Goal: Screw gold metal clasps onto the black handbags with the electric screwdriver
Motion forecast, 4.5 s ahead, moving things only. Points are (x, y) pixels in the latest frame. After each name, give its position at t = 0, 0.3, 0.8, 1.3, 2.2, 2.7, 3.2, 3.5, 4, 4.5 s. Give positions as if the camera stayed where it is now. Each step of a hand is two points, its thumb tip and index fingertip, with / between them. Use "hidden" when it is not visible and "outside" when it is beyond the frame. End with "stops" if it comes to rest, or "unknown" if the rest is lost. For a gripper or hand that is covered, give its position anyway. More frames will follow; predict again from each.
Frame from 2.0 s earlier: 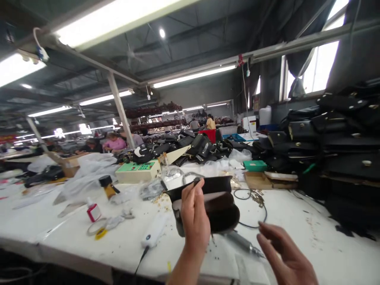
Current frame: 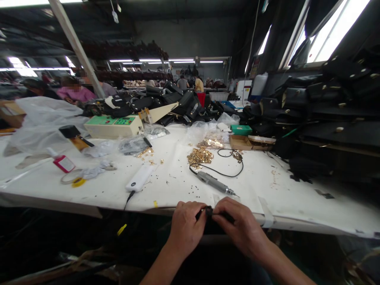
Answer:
black handbag: (209, 247) (206, 239) (203, 233) (198, 219) (200, 227) (196, 229) (195, 230) (196, 229) (197, 229) (194, 232)
gold metal clasp: hidden hidden hidden hidden (203, 171) (196, 192) (195, 193) (195, 192) (195, 195) (192, 193)
gold rectangular slotted plate: hidden hidden hidden hidden hidden hidden hidden (202, 190) (208, 160) (215, 163)
left hand: (205, 210)/(209, 211) (200, 207)/(202, 209) (199, 204)/(194, 213) (197, 201)/(198, 205) (196, 206)/(197, 206) (196, 197)/(199, 199) (196, 197)/(199, 198) (195, 195)/(197, 201) (195, 197)/(197, 196) (196, 197)/(199, 198)
right hand: (215, 214)/(216, 218) (256, 225)/(258, 230) (225, 181)/(224, 182) (207, 161)/(206, 162) (203, 173)/(205, 173) (197, 195)/(198, 195) (194, 193)/(194, 197) (199, 188)/(198, 188) (205, 156)/(207, 159) (191, 183)/(188, 187)

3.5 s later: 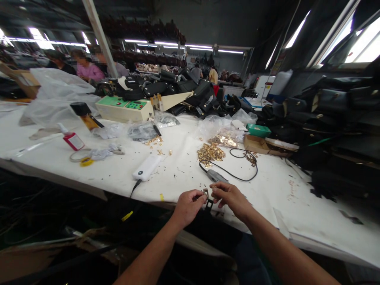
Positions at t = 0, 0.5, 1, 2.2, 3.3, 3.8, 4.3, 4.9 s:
black handbag: (205, 234) (205, 232) (202, 235) (206, 238) (207, 244) (206, 242) stops
gold metal clasp: (205, 192) (204, 195) (203, 193) (209, 192) (209, 201) (213, 198) stops
gold rectangular slotted plate: (213, 191) (222, 159) (229, 163) stops
left hand: (206, 196)/(206, 201) (206, 198)/(206, 195) (206, 198)/(209, 199) (205, 197)/(206, 193) (211, 204)/(211, 203) (212, 200)/(214, 198) (214, 200)/(215, 201) (212, 199)/(214, 202)
right hand: (212, 189)/(209, 189) (222, 154)/(222, 158) (205, 183)/(199, 186) (214, 191)/(211, 192) (213, 203)/(208, 200) (216, 199)/(210, 195) (220, 199)/(212, 195) (217, 199)/(210, 196)

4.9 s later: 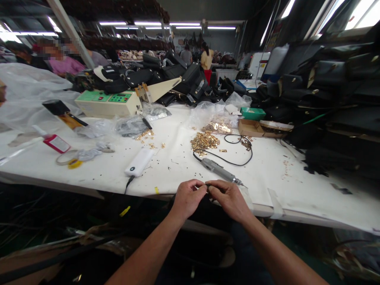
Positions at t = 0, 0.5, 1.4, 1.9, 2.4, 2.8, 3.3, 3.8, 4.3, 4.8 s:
black handbag: (202, 227) (202, 227) (199, 239) (201, 234) (202, 232) (201, 232) (201, 232) (203, 230) stops
left hand: (205, 188)/(207, 191) (207, 187)/(208, 189) (207, 202)/(208, 205) (204, 194)/(206, 196) (200, 198)/(205, 198) (202, 199)/(206, 197) stops

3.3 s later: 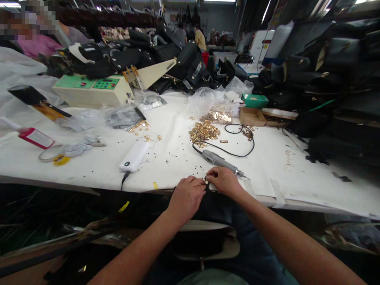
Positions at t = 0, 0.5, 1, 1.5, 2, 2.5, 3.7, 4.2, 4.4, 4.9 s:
black handbag: (204, 226) (206, 224) (206, 223) (207, 224) (207, 226) (206, 226) hidden hidden hidden (213, 198)
right hand: (209, 177)/(208, 176) (209, 178)/(208, 179) (210, 183)/(208, 178) (211, 183)/(209, 178) (208, 184)/(208, 179) (213, 179)/(207, 178) (249, 138)/(248, 137) stops

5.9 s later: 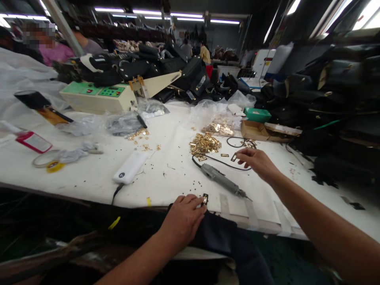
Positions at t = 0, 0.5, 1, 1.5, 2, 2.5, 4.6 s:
grey electric screwdriver: (221, 180) (221, 180) (221, 180) (221, 180) (221, 180) (221, 180) (291, 146)
gold rectangular backing plate: (234, 158) (205, 197) (205, 199) (205, 198) (205, 198) (205, 197) hidden
right hand: (237, 156)/(236, 158) (207, 195)/(206, 197) (207, 196)/(207, 198) (209, 196)/(207, 198) (209, 196)/(208, 198) (211, 193)/(209, 193) (281, 141)/(281, 148)

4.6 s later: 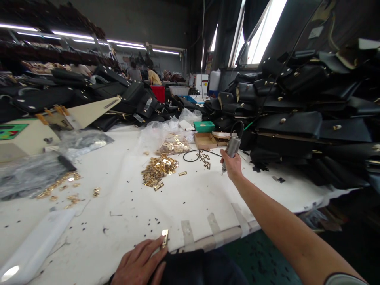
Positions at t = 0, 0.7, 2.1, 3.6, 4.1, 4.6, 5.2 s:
black handbag: hidden (178, 271) outside outside outside outside outside
grey electric screwdriver: (230, 152) (230, 151) (187, 215) (187, 216) (187, 215) (182, 199) (176, 200)
gold metal clasp: hidden (165, 239) (161, 249) (163, 249) (163, 249) (163, 247) (162, 245)
gold rectangular backing plate: hidden (165, 237) (162, 248) (163, 247) (163, 248) (163, 246) (162, 244)
right hand: (222, 150)/(225, 155) (221, 149)/(224, 154) (173, 211)/(181, 217) (169, 218)/(177, 226) (170, 217)/(177, 224) (163, 205)/(170, 207) (153, 212)/(161, 217)

